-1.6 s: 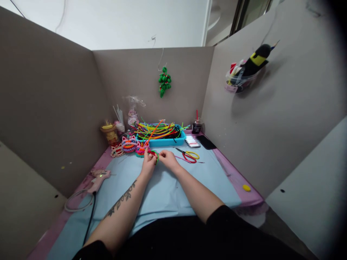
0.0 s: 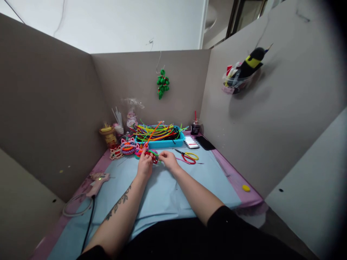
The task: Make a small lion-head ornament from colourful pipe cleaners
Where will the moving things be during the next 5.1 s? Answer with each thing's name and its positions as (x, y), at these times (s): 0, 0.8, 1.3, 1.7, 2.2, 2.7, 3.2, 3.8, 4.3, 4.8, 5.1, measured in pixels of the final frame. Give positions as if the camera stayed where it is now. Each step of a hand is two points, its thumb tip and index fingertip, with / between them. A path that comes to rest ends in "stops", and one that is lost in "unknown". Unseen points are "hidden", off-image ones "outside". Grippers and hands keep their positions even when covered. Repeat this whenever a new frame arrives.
left hand: (153, 157)/(146, 147) (157, 157)/(149, 145) (153, 154)/(147, 152) (154, 155)/(148, 153) (157, 157)/(147, 148) (157, 157)/(148, 149) (158, 158)/(150, 150) (157, 157)/(147, 148) (154, 155)/(144, 150) (152, 154)/(147, 154) (152, 154)/(147, 154)

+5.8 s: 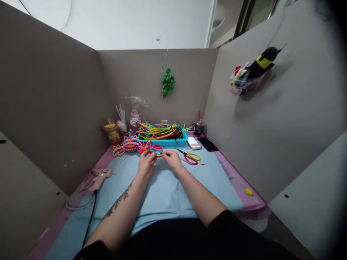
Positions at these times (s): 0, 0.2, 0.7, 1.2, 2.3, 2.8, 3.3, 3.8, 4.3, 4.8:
left hand: (154, 153)/(149, 151) (155, 153)/(149, 151) (155, 153)/(150, 151) (155, 153)/(148, 151) (160, 159)/(158, 148) stops

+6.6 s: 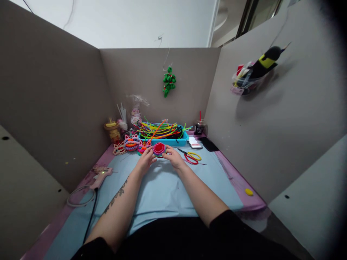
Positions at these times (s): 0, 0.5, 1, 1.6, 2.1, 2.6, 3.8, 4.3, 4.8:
round multicoloured pipe-cleaner lion head with red rim: (159, 150) (156, 152) (158, 151) (157, 154) (157, 162) (158, 153) stops
left hand: (153, 150)/(154, 146) (151, 150)/(153, 146) (154, 155)/(155, 145) (151, 155)/(153, 145) (153, 154)/(156, 148) (161, 158)/(155, 145) stops
right hand: (161, 154)/(161, 154) (161, 153)/(159, 155) (163, 152)/(159, 150) (167, 149)/(165, 150) (163, 156)/(160, 158) (161, 154)/(163, 155) (162, 155)/(167, 149) (160, 156)/(163, 150) (159, 158)/(163, 150)

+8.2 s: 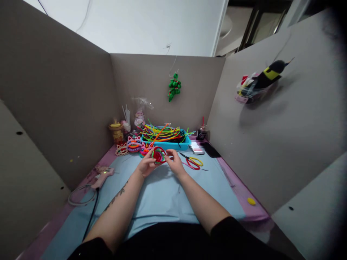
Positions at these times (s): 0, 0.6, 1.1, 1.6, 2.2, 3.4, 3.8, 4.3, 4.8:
round multicoloured pipe-cleaner lion head with red rim: (159, 155) (162, 156) (159, 157) (164, 154) (165, 156) (164, 164) stops
left hand: (156, 160)/(158, 147) (157, 154)/(160, 151) (165, 163)/(157, 146) (162, 159)/(155, 146) (159, 160)/(159, 148) (146, 152)/(143, 149) (157, 157)/(156, 154) (168, 177)/(170, 161) (166, 172)/(167, 156)
right hand: (165, 156)/(166, 151) (167, 154)/(167, 157) (168, 154)/(167, 154) (169, 155)/(167, 155) (170, 154)/(167, 154) (165, 161)/(164, 161) (169, 156)/(170, 155) (167, 142)/(165, 140) (160, 137)/(159, 137)

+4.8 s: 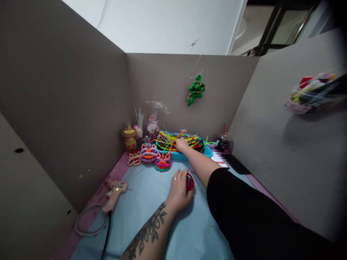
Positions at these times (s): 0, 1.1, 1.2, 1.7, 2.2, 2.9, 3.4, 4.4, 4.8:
round multicoloured pipe-cleaner lion head with red rim: (189, 182) (189, 183) (190, 184) (194, 189) (194, 189) (188, 176) (197, 183) (199, 183) (194, 189)
yellow pipe cleaner: hidden (232, 119) (212, 125) (203, 176) (210, 182) (224, 184) (222, 185) (223, 182) (219, 185)
left hand: (190, 192)/(189, 171) (194, 189)/(191, 174) (187, 179)/(186, 170) (177, 169)/(175, 169) (184, 172)/(180, 173) (187, 177)/(183, 177) (191, 183)/(189, 176) (190, 184)/(188, 179) (189, 184)/(188, 179)
right hand: (176, 145)/(175, 144) (214, 121)/(216, 123) (214, 130)/(211, 129) (208, 176)/(200, 175) (187, 176)/(184, 175) (202, 172)/(198, 171) (199, 175)/(193, 173) (204, 175)/(200, 175) (195, 180)/(191, 182)

